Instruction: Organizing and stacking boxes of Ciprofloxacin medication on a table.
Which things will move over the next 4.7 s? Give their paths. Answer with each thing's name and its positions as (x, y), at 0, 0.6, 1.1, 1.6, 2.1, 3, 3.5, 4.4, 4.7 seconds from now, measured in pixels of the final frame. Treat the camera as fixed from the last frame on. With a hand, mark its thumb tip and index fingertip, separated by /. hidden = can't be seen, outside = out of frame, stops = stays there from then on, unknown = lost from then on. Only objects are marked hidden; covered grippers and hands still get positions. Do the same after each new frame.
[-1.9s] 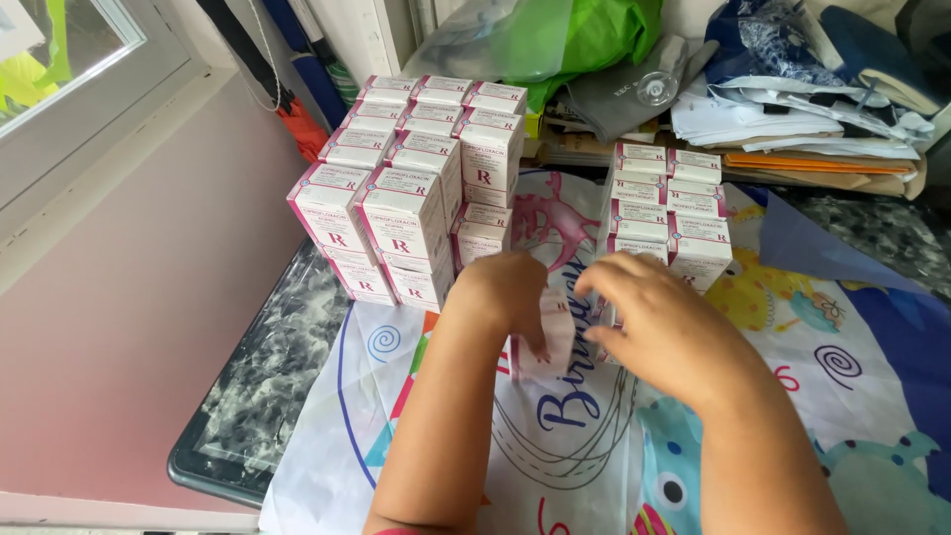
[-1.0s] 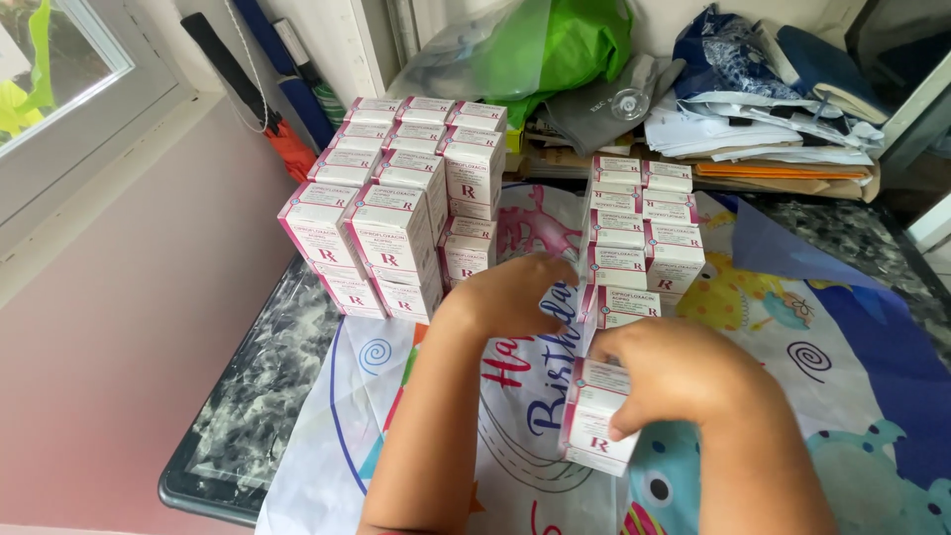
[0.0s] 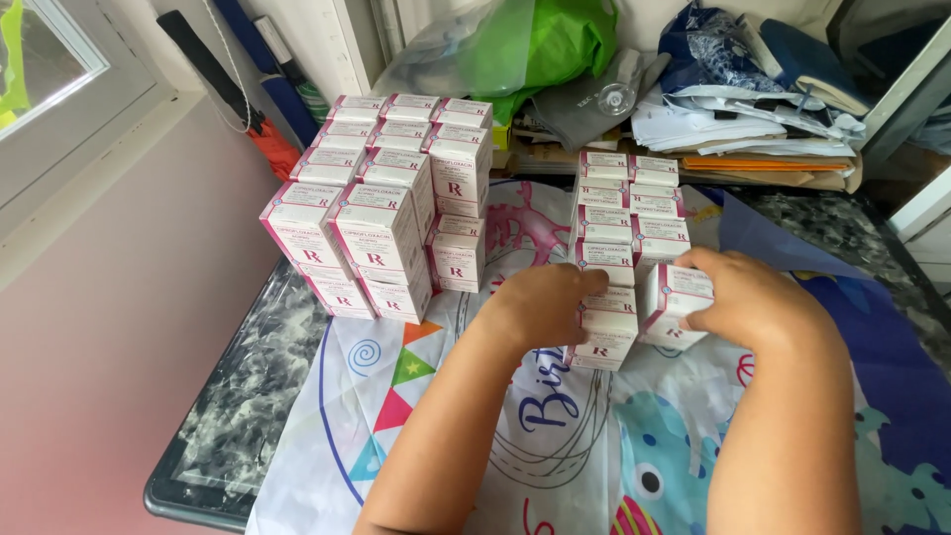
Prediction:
white and pink Ciprofloxacin box: (676, 306) (657, 288) (659, 284) (660, 284) (647, 266) stops
white and pink Ciprofloxacin box: (456, 253) (456, 253) (456, 253) (456, 253) (456, 253) (474, 293) (516, 302) (542, 346) (639, 380)
left hand: (578, 335)/(597, 288) (608, 355)/(588, 237) (604, 356)/(594, 243) (596, 353)/(569, 233) (539, 317)/(532, 237) (479, 309)/(485, 249) (543, 298)/(525, 246) (546, 309)/(533, 290) (598, 311)/(589, 278)
right hand: (691, 329)/(686, 265) (662, 308)/(659, 248) (661, 298)/(662, 247) (663, 299)/(664, 245) (586, 320)/(590, 275) (550, 330)/(544, 282) (533, 327)/(541, 234) (564, 351)/(564, 270) (674, 405)/(627, 302)

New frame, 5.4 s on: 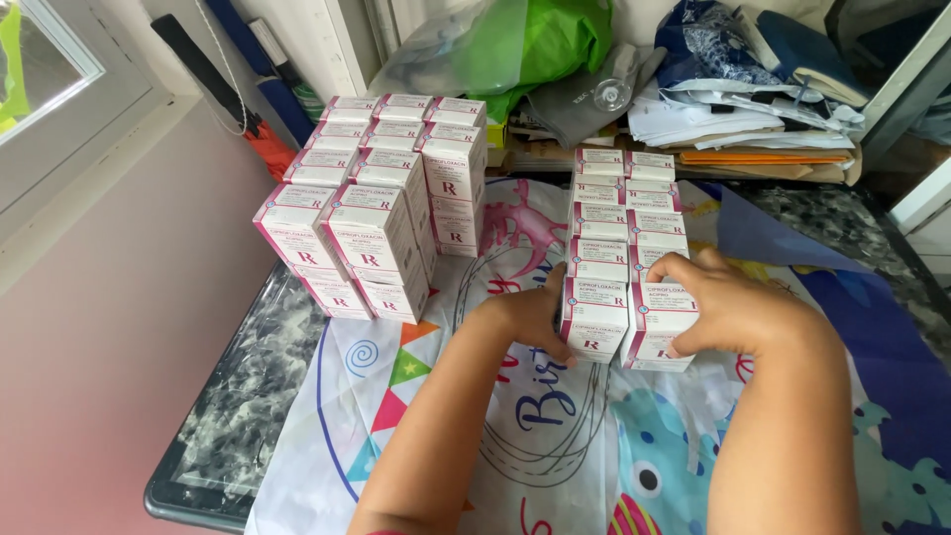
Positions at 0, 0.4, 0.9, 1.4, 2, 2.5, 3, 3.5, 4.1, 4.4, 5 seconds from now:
white and pink Ciprofloxacin box: (661, 324) (652, 325) (601, 358) stops
white and pink Ciprofloxacin box: (373, 232) (373, 232) (373, 232) (373, 232) (363, 224) (378, 238) (508, 313) (530, 312) (541, 316) (544, 316) (523, 322)
left hand: (568, 366)/(559, 260) (570, 368)/(561, 258) (532, 236)/(543, 240) (532, 227)/(534, 209) (400, 248)/(364, 191) (402, 255)/(375, 204) (536, 330)/(520, 267) (521, 338)/(539, 266) (570, 365)/(593, 270) (575, 355)/(598, 270) (549, 304)/(533, 236)
right hand: (672, 358)/(655, 279) (675, 362)/(667, 273) (765, 216)/(725, 196) (720, 222)/(714, 204) (524, 338)/(534, 308) (540, 326)/(542, 291) (556, 322)/(553, 276) (585, 345)/(583, 277) (655, 358)/(655, 286) (650, 353)/(656, 284) (607, 334)/(617, 272)

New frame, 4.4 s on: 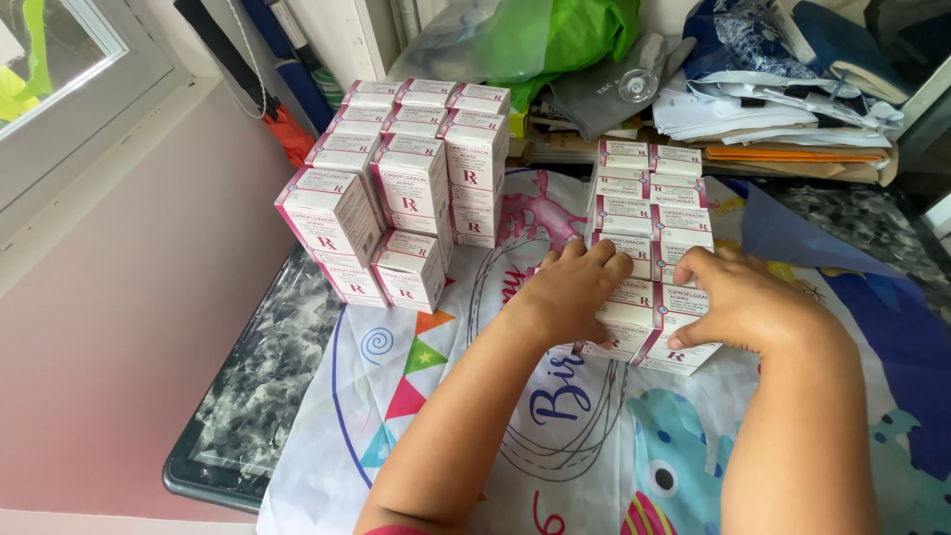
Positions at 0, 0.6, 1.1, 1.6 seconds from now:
white and pink Ciprofloxacin box: (569, 309) (549, 314) stops
white and pink Ciprofloxacin box: (412, 181) (412, 181) (399, 172) (459, 184)
left hand: (599, 350)/(626, 265) (576, 297)/(563, 228) (447, 206)/(420, 166) (510, 201)/(494, 130)
right hand: (676, 351)/(685, 282) (633, 330)/(647, 268) (608, 323)/(617, 268) (605, 312)/(617, 258)

